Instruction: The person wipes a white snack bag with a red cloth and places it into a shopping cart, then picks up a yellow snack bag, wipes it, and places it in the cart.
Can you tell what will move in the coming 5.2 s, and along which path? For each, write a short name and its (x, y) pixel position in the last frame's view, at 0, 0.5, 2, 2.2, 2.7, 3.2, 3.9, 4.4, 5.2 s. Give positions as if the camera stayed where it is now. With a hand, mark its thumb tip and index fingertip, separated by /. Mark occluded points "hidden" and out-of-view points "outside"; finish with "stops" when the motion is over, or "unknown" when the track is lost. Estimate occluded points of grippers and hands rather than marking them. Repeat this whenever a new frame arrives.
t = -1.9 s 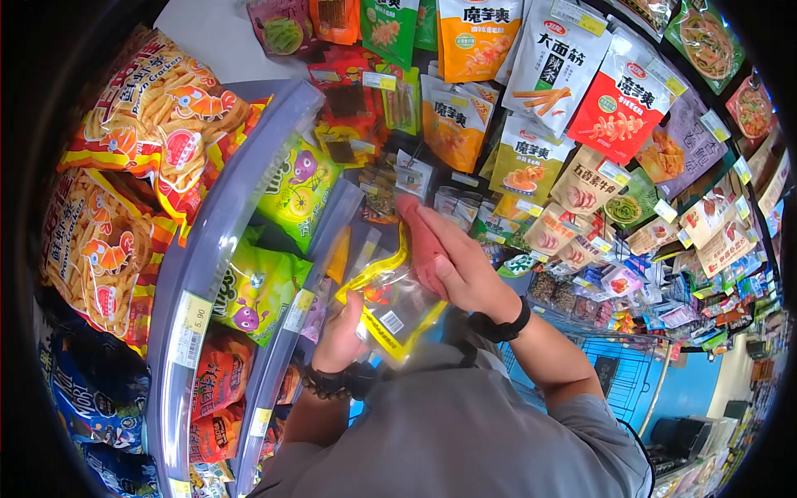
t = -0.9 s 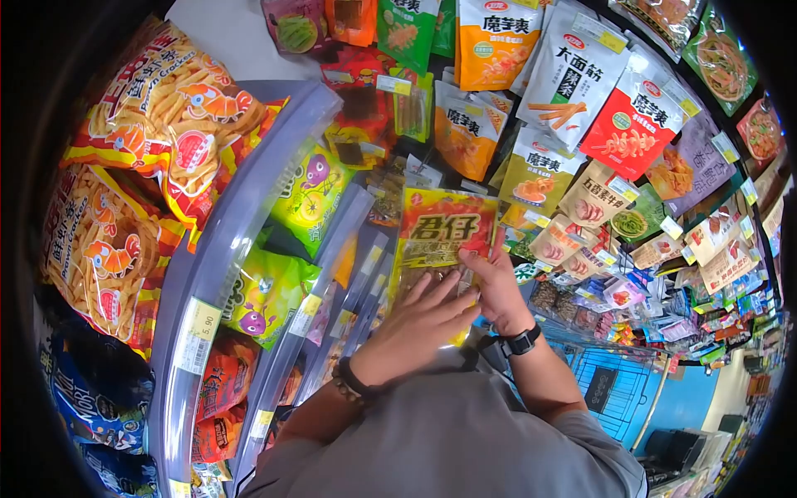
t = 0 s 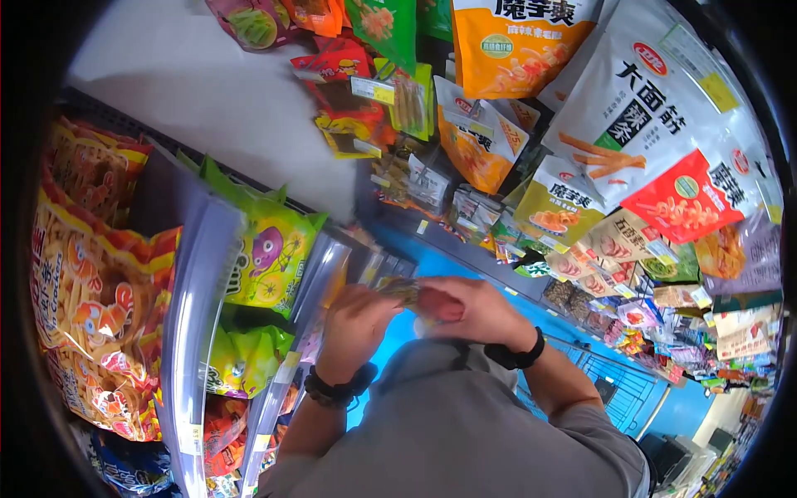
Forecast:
red cloth: (438, 304) (440, 263) hidden hidden hidden hidden hidden hidden hidden
yellow and red snack bag: (401, 294) (403, 255) hidden hidden hidden hidden hidden hidden hidden
left hand: (399, 309)/(396, 301) (385, 268)/(385, 261) (349, 268)/(349, 260) (349, 268)/(348, 259) (349, 272)/(347, 259) (359, 277)/(350, 274) (357, 278)/(351, 277) (356, 276)/(350, 275) (352, 270)/(352, 262)
right hand: (436, 326)/(428, 284) (442, 269)/(440, 257) (375, 157)/(378, 152) (389, 157)/(388, 155) (391, 164)/(394, 162) (392, 150)/(399, 146) (374, 169)/(367, 162) (391, 160)/(383, 156) (390, 153)/(395, 150)

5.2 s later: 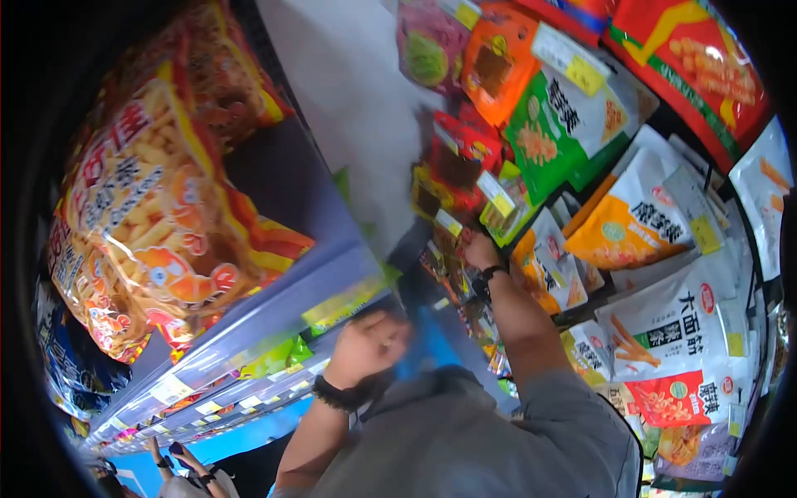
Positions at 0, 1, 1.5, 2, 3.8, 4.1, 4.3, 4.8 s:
right hand: (464, 239)/(468, 237) (467, 233)/(469, 233) (470, 232)/(468, 235) (472, 234)/(471, 236) (477, 227)/(485, 228) (465, 237)/(467, 237) (469, 228)/(470, 219) (465, 219)/(472, 204)

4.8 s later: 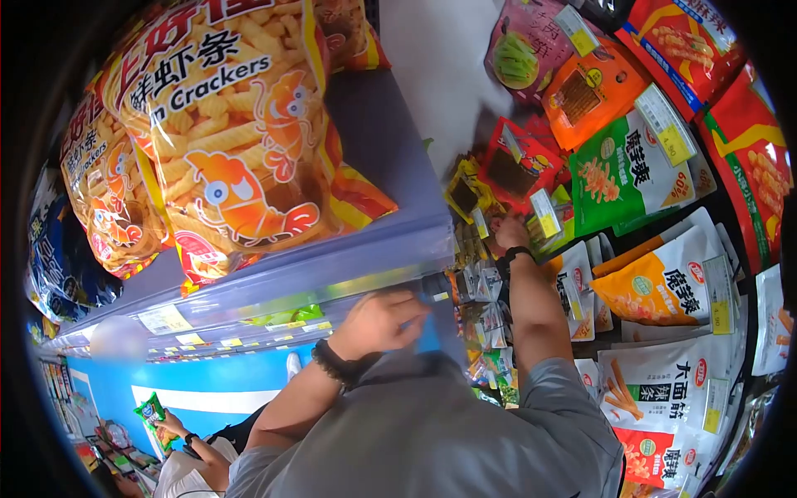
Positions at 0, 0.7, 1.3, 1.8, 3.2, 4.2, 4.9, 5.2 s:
red cloth: hidden hidden hidden (419, 359) (426, 492) (429, 475) outside outside
yellow and red snack bag: hidden hidden hidden hidden (443, 470) (442, 484) outside outside
left hand: (415, 320)/(423, 314) (419, 324)/(417, 316) (404, 345)/(406, 337) (355, 402)/(370, 393) (430, 492)/(432, 484) (427, 479)/(430, 468) outside outside
right hand: (497, 224)/(508, 212) (493, 219)/(501, 205) (497, 233)/(501, 225) (455, 373)/(438, 341) (428, 461)/(433, 457) (432, 485)/(431, 486) outside outside

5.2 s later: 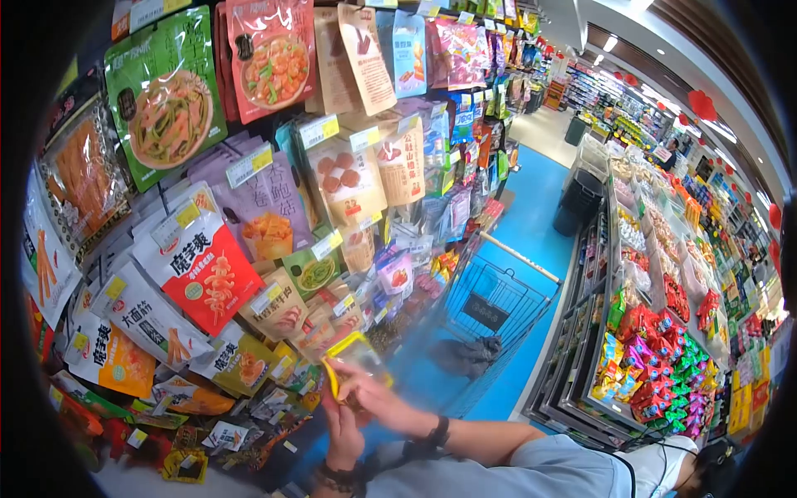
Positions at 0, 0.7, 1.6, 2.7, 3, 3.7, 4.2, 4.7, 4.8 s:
red cloth: (341, 396) (322, 389) (317, 396) hidden hidden (322, 363) (327, 349) (332, 378) (316, 386)
yellow and red snack bag: (356, 366) (334, 395) (322, 385) (320, 414) (327, 406) (354, 412) (331, 409) (359, 402) (345, 414)
left hand: (340, 402)/(330, 371) (351, 430)/(335, 383) (308, 444)/(312, 376) unknown
right hand: (356, 397)/(338, 398) (340, 428)/(322, 370) (330, 432)/(321, 374) (357, 443)/(314, 388) (354, 428)/(317, 369) (363, 418)/(323, 361) (343, 416)/(314, 363) (348, 390)/(323, 358) (353, 415)/(326, 366)

